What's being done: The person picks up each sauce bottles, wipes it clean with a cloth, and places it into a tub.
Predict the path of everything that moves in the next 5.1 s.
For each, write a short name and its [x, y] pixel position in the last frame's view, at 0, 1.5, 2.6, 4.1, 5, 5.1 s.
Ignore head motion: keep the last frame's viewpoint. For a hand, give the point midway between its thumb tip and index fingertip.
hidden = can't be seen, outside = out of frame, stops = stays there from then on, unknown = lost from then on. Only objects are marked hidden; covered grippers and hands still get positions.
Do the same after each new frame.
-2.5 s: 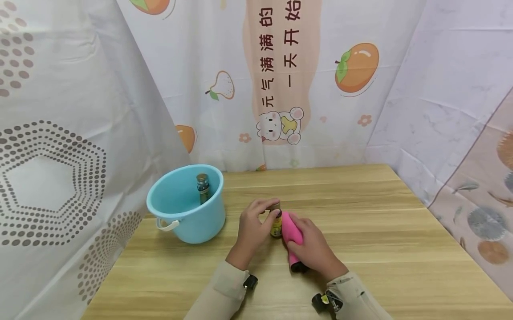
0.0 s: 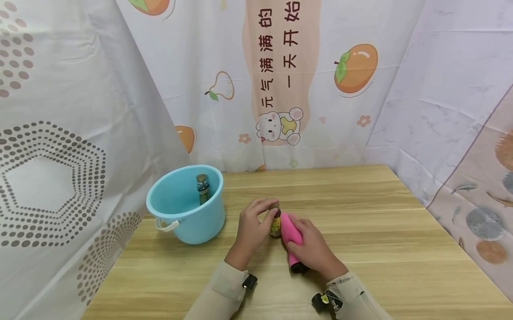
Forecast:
small sauce bottle with yellow label: [275, 224] [275, 224] [276, 223] [272, 225] [252, 193] [247, 188]
left hand: [276, 207] [279, 208] [277, 208] [276, 206] [253, 172] [247, 167]

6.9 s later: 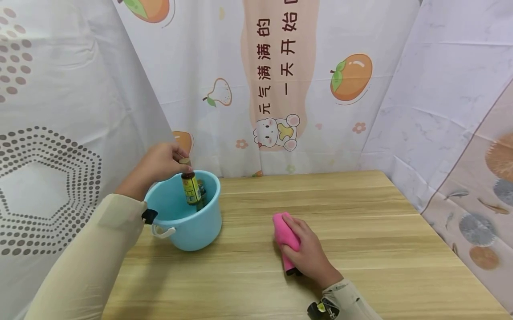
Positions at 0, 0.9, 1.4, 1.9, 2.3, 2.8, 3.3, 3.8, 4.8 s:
small sauce bottle with yellow label: [191, 185] [188, 200] [188, 203] stops
folded pink and black cloth: [288, 243] [287, 244] [288, 245] [288, 246] [289, 246] [291, 245] [293, 245] [293, 245] [326, 227]
left hand: [186, 165] [184, 188] [183, 192] [186, 195] [183, 197] [180, 200] [183, 196] [195, 186] [242, 253]
right hand: [281, 232] [280, 233] [280, 234] [279, 234] [282, 234] [285, 234] [288, 233] [288, 232] [324, 215]

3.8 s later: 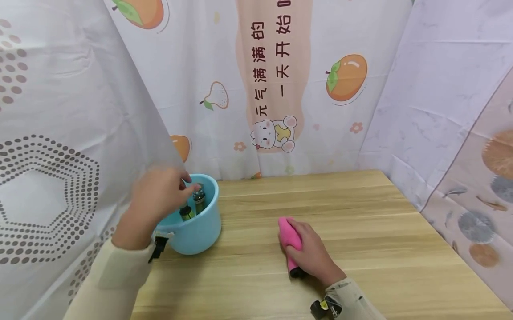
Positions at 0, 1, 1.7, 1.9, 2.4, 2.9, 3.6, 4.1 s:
folded pink and black cloth: [292, 246] [324, 227] [331, 227] [329, 227] [330, 228] [336, 227] [354, 227] [350, 226]
left hand: [192, 190] [240, 256] [247, 253] [247, 253] [248, 254] [251, 253] [246, 228] [252, 202]
right hand: [286, 233] [323, 215] [330, 214] [330, 215] [331, 215] [337, 215] [345, 214] [333, 195]

